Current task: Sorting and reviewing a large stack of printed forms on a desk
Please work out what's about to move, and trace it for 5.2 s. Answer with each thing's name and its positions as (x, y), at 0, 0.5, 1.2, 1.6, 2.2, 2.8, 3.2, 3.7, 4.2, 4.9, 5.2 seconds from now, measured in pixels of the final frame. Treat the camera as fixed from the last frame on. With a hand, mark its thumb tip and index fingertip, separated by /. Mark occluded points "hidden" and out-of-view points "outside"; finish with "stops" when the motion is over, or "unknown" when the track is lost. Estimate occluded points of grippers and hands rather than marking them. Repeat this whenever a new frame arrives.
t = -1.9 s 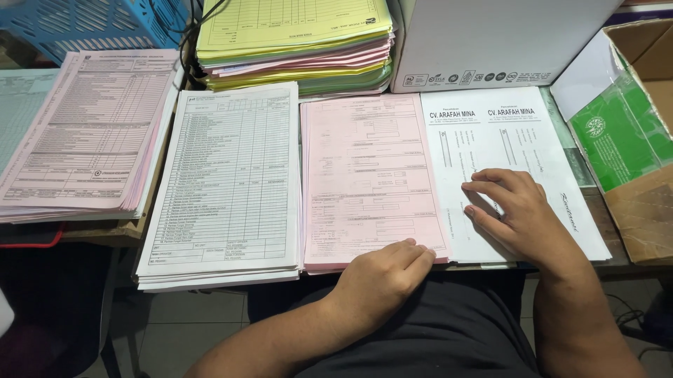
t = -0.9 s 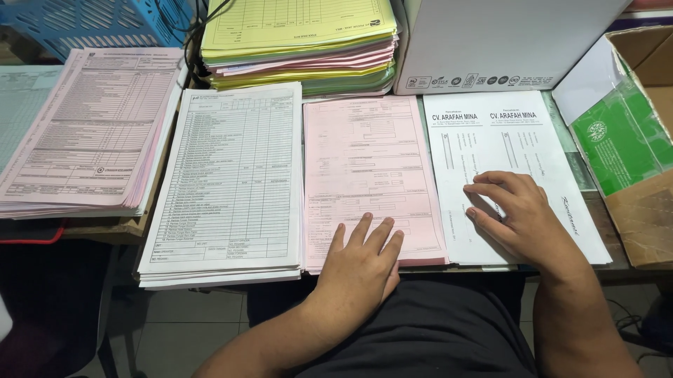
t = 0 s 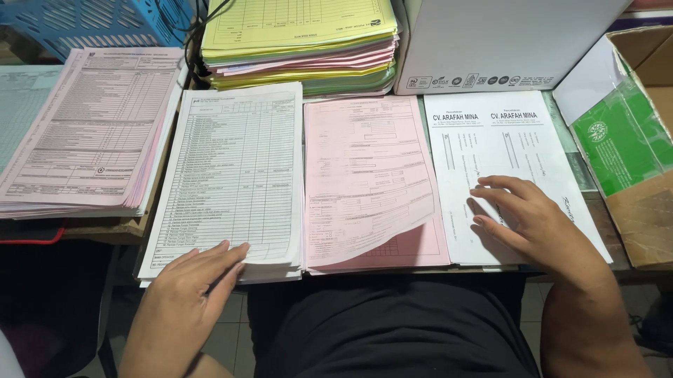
white checklist form: (228, 176) (233, 177) (258, 176) (385, 176) (391, 191) (498, 178) (504, 179) stops
left hand: (239, 275)/(248, 249) (236, 267)/(235, 245) (303, 248)/(300, 234) (422, 275)/(426, 280) (424, 280)/(434, 285) (394, 265)/(393, 249) (396, 267)/(387, 257) stops
right hand: (478, 223)/(470, 195) (479, 225)/(471, 200) (488, 213)/(482, 191) (493, 237)/(462, 193) (472, 230)/(447, 218) (572, 205)/(569, 207) (578, 208)/(579, 204) (568, 208)/(583, 196) (464, 232)/(455, 211) (441, 223)/(439, 202) (442, 219)/(442, 201)

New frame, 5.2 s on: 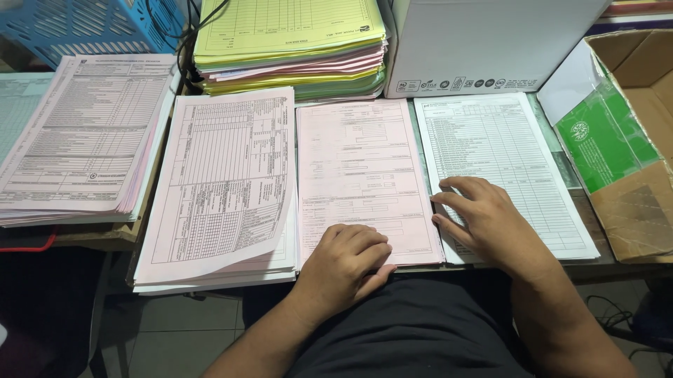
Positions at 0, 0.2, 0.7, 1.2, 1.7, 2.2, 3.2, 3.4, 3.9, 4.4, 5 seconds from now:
pink form with sideways tables: (223, 181) (223, 181) (223, 181) (226, 186) (267, 180) (378, 184) (368, 182) stops
left hand: (395, 263)/(385, 254) (395, 263)/(385, 256) (386, 301)/(393, 274) (246, 289)/(251, 261) (317, 264)/(322, 247) (408, 261)/(414, 257) (377, 260)/(387, 247) (382, 260)/(387, 247) (390, 269)/(389, 252) (387, 267)/(388, 249) (268, 295)/(268, 261)
right hand: (435, 217)/(435, 200) (437, 218)/(435, 201) (439, 220)/(438, 204) (420, 253)/(414, 245) (420, 259)/(413, 248) (457, 257)/(441, 222) (436, 243)/(423, 241) (433, 257)/(420, 249) (441, 247)/(422, 238) (430, 269)/(414, 249) (484, 239)/(475, 209)

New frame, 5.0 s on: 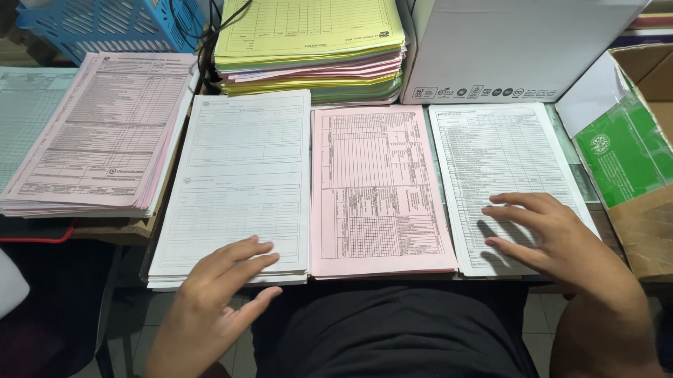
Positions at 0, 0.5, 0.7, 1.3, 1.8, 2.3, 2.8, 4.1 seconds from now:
white form with two faint sections: (237, 178) (237, 178) (237, 178) (237, 178) (239, 178) (240, 174) (358, 177) (417, 185)
left hand: (276, 292)/(277, 258) (268, 290)/(266, 254) (258, 289)/(248, 243) (245, 295)/(244, 256) (230, 282)/(239, 263) (224, 234)/(222, 222) (392, 252)/(400, 253) (418, 269)/(426, 253)
right hand: (493, 244)/(485, 214) (478, 277)/(460, 233) (471, 277)/(456, 227) (467, 278)/(452, 235) (470, 281)/(450, 239) (481, 267)/(463, 228) (469, 249)/(473, 203) (485, 245)/(467, 211)

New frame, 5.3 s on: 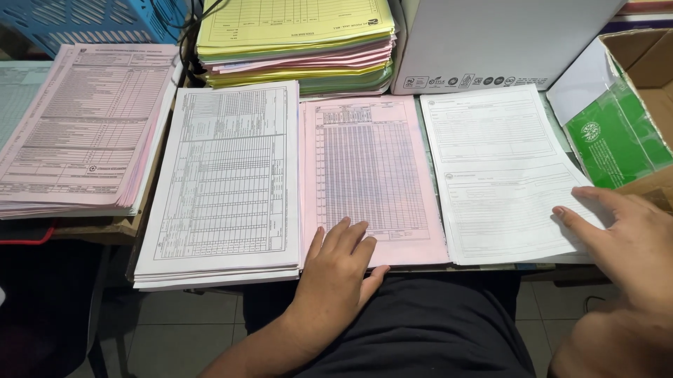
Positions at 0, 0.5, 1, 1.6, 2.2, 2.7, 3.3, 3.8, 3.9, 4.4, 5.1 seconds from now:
white form with dense sideways tables: (225, 174) (225, 174) (225, 174) (225, 174) (229, 183) (246, 173) (439, 181) (510, 167) (510, 170) (498, 175) (498, 175)
pink form with dense grid: hidden hidden hidden hidden hidden (229, 179) (229, 179) (229, 179) (229, 179) (229, 179) (297, 188)
left hand: (385, 269)/(371, 243) (380, 271)/(378, 252) (351, 321)/(357, 286) (248, 291)/(252, 255) (244, 280)/(245, 265) (289, 247)/(285, 238) (396, 296)/(399, 284) (253, 294)/(258, 255) (249, 287)/(258, 258) (241, 270)/(243, 261) (354, 285)/(364, 273)
right hand: (560, 210)/(576, 192) (493, 218)/(490, 193) (488, 198)/(491, 190) (496, 217)/(490, 193) (499, 220)/(494, 190) (506, 210)/(508, 183) (501, 201)/(523, 150) (578, 182)/(570, 173) (578, 182)/(568, 172) (532, 204)/(549, 181) (495, 229)/(493, 203)

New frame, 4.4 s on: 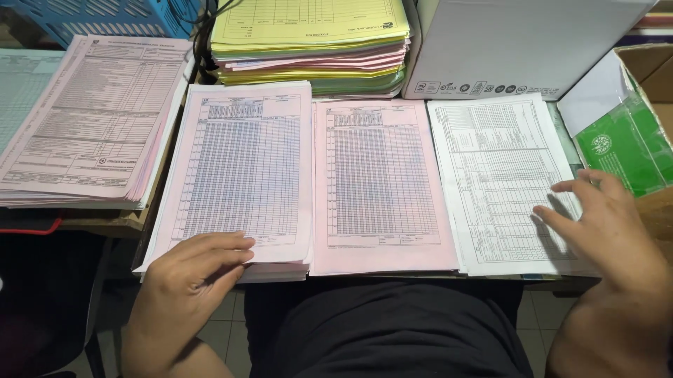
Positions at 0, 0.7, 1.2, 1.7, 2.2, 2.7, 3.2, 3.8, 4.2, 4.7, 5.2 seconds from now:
pink form with dense grid: (240, 174) (312, 186) (392, 178) (383, 181) (377, 182) stops
short white form with square boxes: hidden (240, 168) (240, 168) (240, 168) (240, 168) (240, 168) (239, 171) (315, 166) (384, 178) (393, 177) (456, 172)
pink form with dense grid: hidden (229, 266) (229, 266) (229, 266) (229, 266) (229, 266) (274, 252) (401, 215) (377, 251) (352, 250) (386, 194)
left hand: (249, 265)/(251, 256) (368, 284)/(377, 273) (423, 259)/(428, 261) (409, 282)/(408, 247) (406, 288)/(402, 250) (267, 284)/(270, 250) (246, 263)/(255, 246) (361, 255)/(368, 244) (414, 271)/(418, 268) (418, 263)/(421, 265) (395, 258)/(410, 245)
right hand: (539, 210)/(556, 189) (501, 235)/(500, 209) (502, 235)/(501, 207) (500, 236)/(499, 211) (500, 233)/(499, 208) (497, 235)/(494, 212) (499, 233)/(493, 214) (502, 215)/(500, 190) (463, 236)/(439, 223) (436, 260)/(424, 232) (556, 201)/(550, 182)

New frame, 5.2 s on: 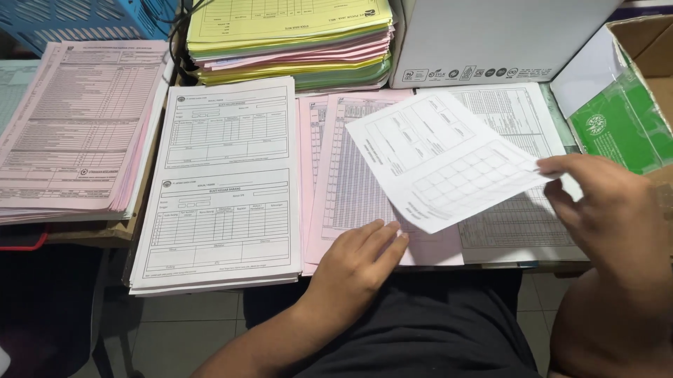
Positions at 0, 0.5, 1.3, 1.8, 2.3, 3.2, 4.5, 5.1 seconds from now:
short white form with square boxes: (447, 160) (492, 144) (495, 154) (497, 156) (497, 156) (497, 156) (497, 156) hidden
pink form with dense grid: (376, 187) (374, 180) (369, 174) stops
white double receipt form: (222, 176) (222, 176) (222, 176) (222, 176) (222, 176) (226, 183) (496, 156) (498, 163)
left hand: (387, 251)/(403, 237) (357, 250)/(389, 227) (358, 250)/(381, 220) (410, 284)/(391, 223) (251, 287)/(247, 240) (225, 276)/(234, 261) (399, 274)/(393, 246) (398, 270)/(383, 245)
right hand: (550, 185)/(544, 165) (602, 187)/(571, 168) (579, 212)/(559, 200) (514, 247)/(519, 186) (471, 223)/(461, 198) (476, 228)/(461, 201) (596, 219)/(588, 205) (566, 234)/(542, 207)

